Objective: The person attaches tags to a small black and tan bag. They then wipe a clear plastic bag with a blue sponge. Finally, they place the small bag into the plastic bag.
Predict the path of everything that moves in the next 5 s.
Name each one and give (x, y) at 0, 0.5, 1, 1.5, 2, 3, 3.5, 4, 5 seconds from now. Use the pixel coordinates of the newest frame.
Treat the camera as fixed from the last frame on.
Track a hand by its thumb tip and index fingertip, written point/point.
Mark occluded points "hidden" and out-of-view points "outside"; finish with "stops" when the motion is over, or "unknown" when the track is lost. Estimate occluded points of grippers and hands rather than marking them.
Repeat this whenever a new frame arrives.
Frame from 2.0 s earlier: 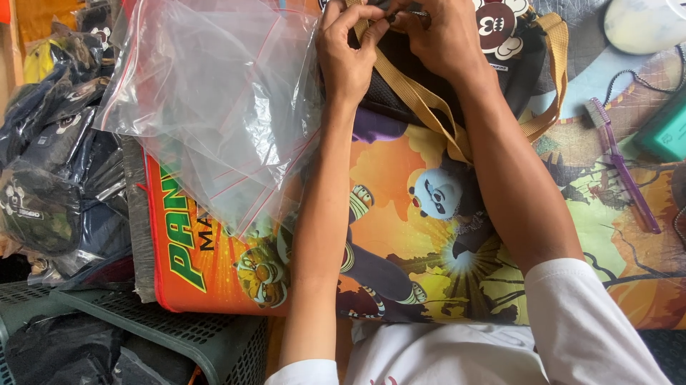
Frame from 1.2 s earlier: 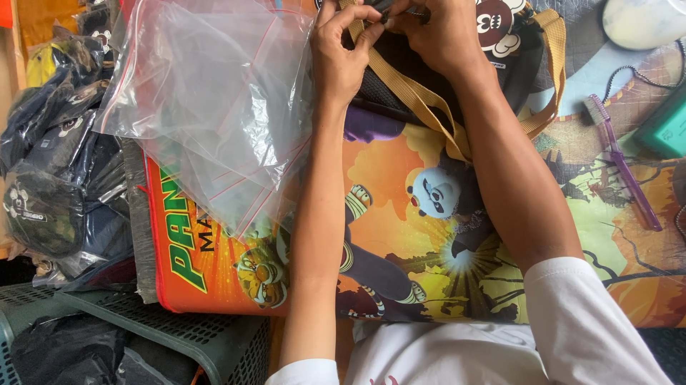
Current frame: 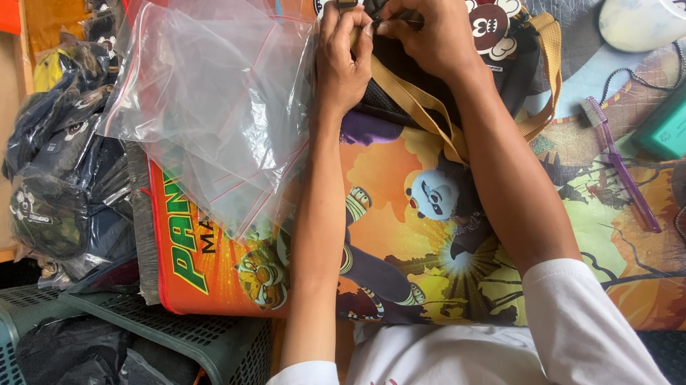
skull and crossbones tag: (489, 28) (489, 24) (490, 22) (482, 30) (481, 32) (482, 31) (481, 32) (483, 24) (444, 62)
left hand: (366, 26)/(369, 27) (363, 24)/(366, 24) (353, 0)/outside outside outside outside (497, 366)/(548, 333) (412, 203)/(489, 216) (403, 44)/(408, 34)
right hand: (379, 24)/(387, 18) (385, 20)/(381, 18) (386, 17)/(389, 19) (385, 16)/(387, 17) (387, 23)/(386, 14) (386, 23)/(385, 14) (385, 23)/(383, 14) (390, 8)/(393, 10) outside/(407, 13)

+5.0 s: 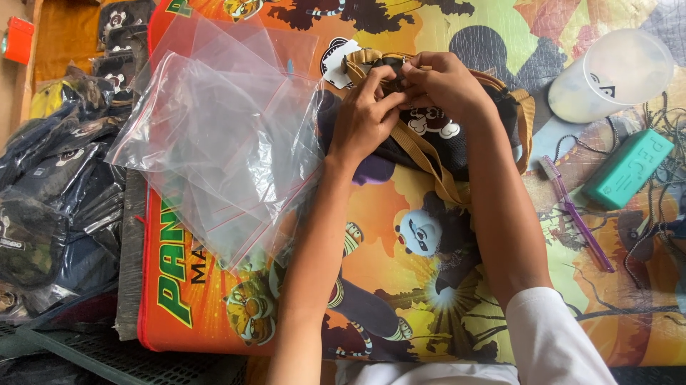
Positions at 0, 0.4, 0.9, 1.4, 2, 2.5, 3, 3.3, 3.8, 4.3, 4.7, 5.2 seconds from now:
skull and crossbones tag: (431, 118) (418, 121) (348, 40) (375, 44) (391, 51) (404, 49) (405, 49) (402, 50) (405, 49) (403, 48) (398, 47) (394, 53)
left hand: (398, 101)/(403, 94) (397, 95)/(392, 99) (355, 64)/(346, 68) (365, 75)/(362, 62) (370, 75)/(358, 64) (374, 79)/(354, 59) (378, 76)/(359, 60) (375, 74)/(360, 64) (379, 74)/(366, 68) (375, 75)/(375, 73) (383, 78)/(386, 72) (382, 75)/(386, 71)
right hand: (400, 68)/(402, 78) (398, 77)/(400, 84) (377, 96)/(376, 92) (380, 78)/(378, 73) (386, 74)/(378, 71) (387, 66)/(382, 60) (391, 68)/(383, 69) (387, 73)/(378, 66) (392, 72)/(384, 72) (391, 75)/(391, 73) (388, 70)/(391, 75) (389, 77)/(388, 73)

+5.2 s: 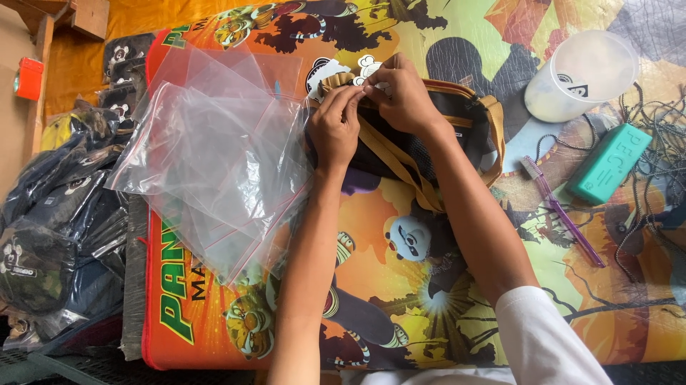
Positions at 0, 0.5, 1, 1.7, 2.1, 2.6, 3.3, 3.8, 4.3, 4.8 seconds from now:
small black and tan bag: (414, 132) (414, 132) (414, 132) (414, 132) (414, 132) (414, 132) (411, 138) (410, 144) (418, 149) (419, 156)
skull and crossbones tag: (369, 70) (388, 59) (390, 61) (395, 59) (397, 58) (396, 56) (393, 86) (401, 115) (376, 150) (378, 148)
purple toothbrush: (563, 212) (563, 212) (563, 212) (563, 212) (563, 212) (563, 212) (563, 212) (563, 212) (563, 212) (551, 202)
left hand: (357, 91)/(361, 88) (345, 90)/(350, 93) (342, 93)/(345, 96) (343, 91)/(344, 95) (345, 91)/(345, 94) (344, 93)/(343, 95) (375, 103)/(370, 85) (373, 103)/(370, 93) (373, 113)/(372, 103) (386, 114)/(376, 117)
right hand: (368, 92)/(367, 88) (379, 87)/(379, 83) (382, 86)/(383, 81) (389, 82)/(388, 76) (387, 77)/(389, 73) (388, 76)/(390, 70) (382, 72)/(383, 74) (398, 86)/(405, 67) (395, 155)/(394, 133) (547, 213)/(565, 202)

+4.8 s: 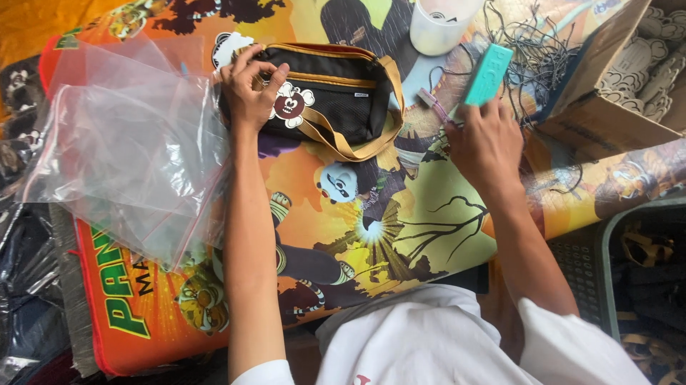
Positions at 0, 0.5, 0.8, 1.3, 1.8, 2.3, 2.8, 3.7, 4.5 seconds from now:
small black and tan bag: (316, 94) (344, 131) (342, 138) (344, 139) (349, 138) (348, 142) (346, 143) (346, 151) (342, 173)
skull and crossbones tag: (289, 105) (329, 151) (332, 161) (334, 162) (334, 160) (334, 162) (334, 161) (318, 159) (322, 171)
purple toothbrush: (450, 125) (413, 153) (425, 137) (417, 118) (470, 139) (457, 170) (450, 176) (491, 164) (482, 180)
left hand: (287, 69)/(281, 76) (326, 132)/(309, 115) (330, 149)/(311, 121) (331, 151)/(311, 113) (331, 151)/(312, 113) (330, 150)/(312, 114) (330, 151)/(311, 116) (284, 135)/(292, 146) (296, 189)/(284, 165)
right hand: (441, 128)/(454, 116) (435, 174)/(426, 161) (437, 155)/(430, 140) (427, 133)/(426, 128) (481, 164)/(476, 158) (476, 186)/(468, 180) (475, 191)/(467, 186) (507, 184)/(513, 182) (383, 191)/(386, 169)

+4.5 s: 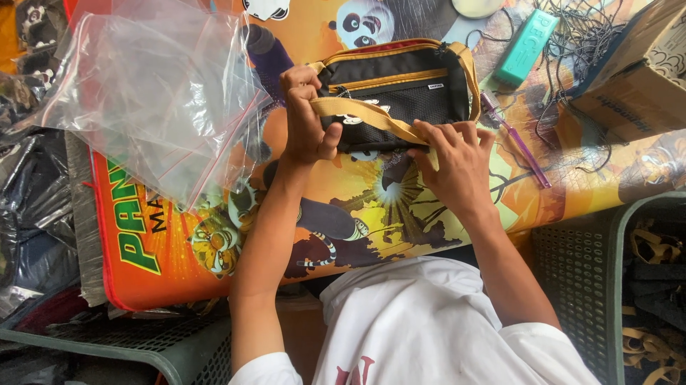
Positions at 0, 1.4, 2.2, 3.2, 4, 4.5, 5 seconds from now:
small black and tan bag: (391, 96) (367, 28) stops
skull and crossbones tag: (357, 111) (354, 37) stops
clear plastic zip bag: hidden (171, 115) (328, 140) (415, 170) (394, 203) (400, 207) (385, 177)
left hand: (331, 124)/(317, 103) (201, 140)/(196, 125) (236, 203)/(246, 179) (448, 263)/(449, 250) (295, 208)/(294, 192) (310, 181)/(315, 187) (261, 195)/(280, 196)
right hand: (410, 148)/(416, 125) (262, 113)/(266, 84) (403, 118)/(386, 110) unknown

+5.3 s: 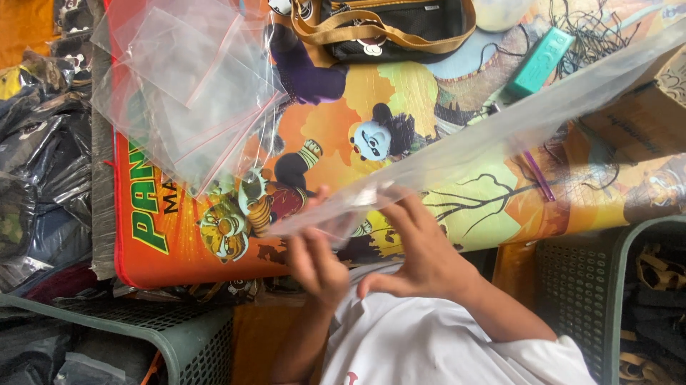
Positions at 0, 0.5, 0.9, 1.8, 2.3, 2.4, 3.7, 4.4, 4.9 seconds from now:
teal sponge block: (539, 63) (539, 63) (539, 63) (539, 63) (550, 51) (546, 40) (511, 97) (487, 94) (513, 88)
clear plastic zip bag: (472, 144) (396, 172) (394, 186) (415, 159) (419, 152) (419, 151) (419, 148) (420, 152) (412, 155)
left hand: (286, 235)/(295, 210) (264, 325)/(324, 281) (303, 188)/(316, 169) (359, 191)/(340, 160) (374, 212)/(374, 174) (372, 213)/(370, 174) (413, 140)/(386, 83) (407, 158)/(380, 89) (390, 180)/(351, 116)
right hand: (362, 287)/(374, 195) (372, 227)/(372, 228) (436, 194)/(417, 169) (508, 129)/(506, 135) (535, 48)/(569, 45) (528, 35)/(572, 35) (483, 103)/(523, 90) (469, 107)/(505, 101) (483, 109)/(512, 81)

